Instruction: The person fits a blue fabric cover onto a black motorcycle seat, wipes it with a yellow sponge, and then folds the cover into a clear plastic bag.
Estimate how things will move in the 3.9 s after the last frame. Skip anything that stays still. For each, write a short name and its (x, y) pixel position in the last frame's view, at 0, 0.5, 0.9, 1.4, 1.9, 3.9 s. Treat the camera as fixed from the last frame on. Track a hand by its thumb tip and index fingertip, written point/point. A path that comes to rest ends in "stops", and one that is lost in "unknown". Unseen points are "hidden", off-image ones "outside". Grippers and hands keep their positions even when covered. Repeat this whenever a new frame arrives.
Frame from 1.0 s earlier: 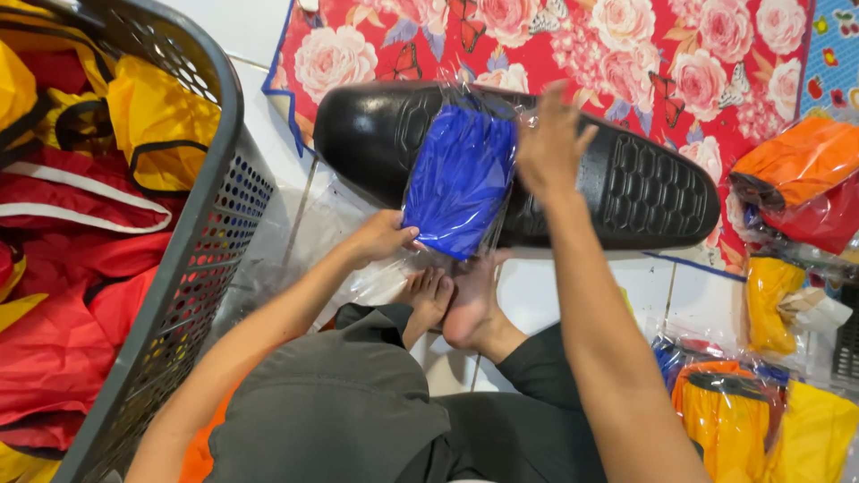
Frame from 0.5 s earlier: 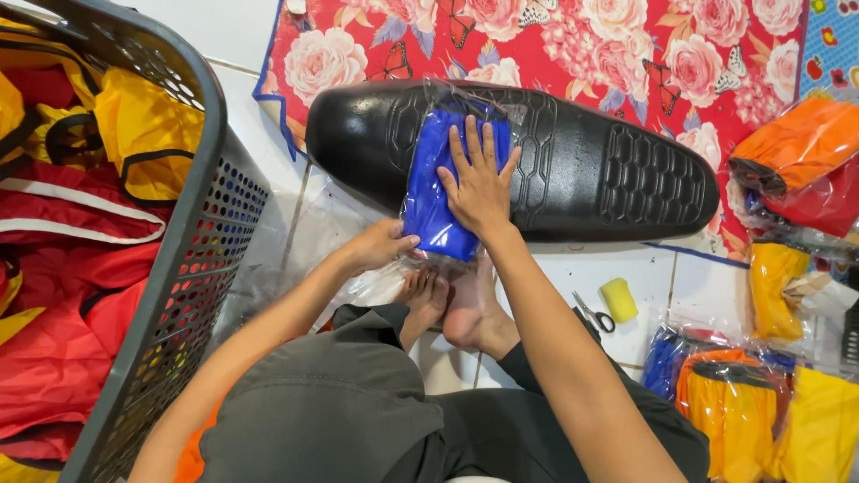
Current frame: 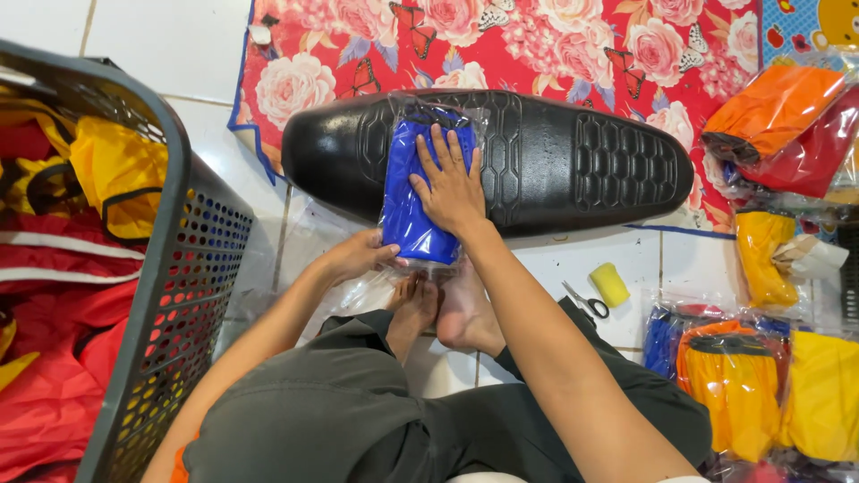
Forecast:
blue cover in clear plastic bag: (425, 190) (430, 189) (430, 193) (505, 277) (743, 379) hidden
left hand: (398, 247)/(398, 248) (401, 244)/(404, 246) (400, 256)/(402, 261) (393, 311)/(400, 296) (436, 307)/(439, 280) outside/(313, 455)
right hand: (413, 176)/(419, 138) (434, 153)/(424, 136) (500, 213)/(467, 221) (535, 311)/(525, 287) (774, 419)/(781, 392) unknown

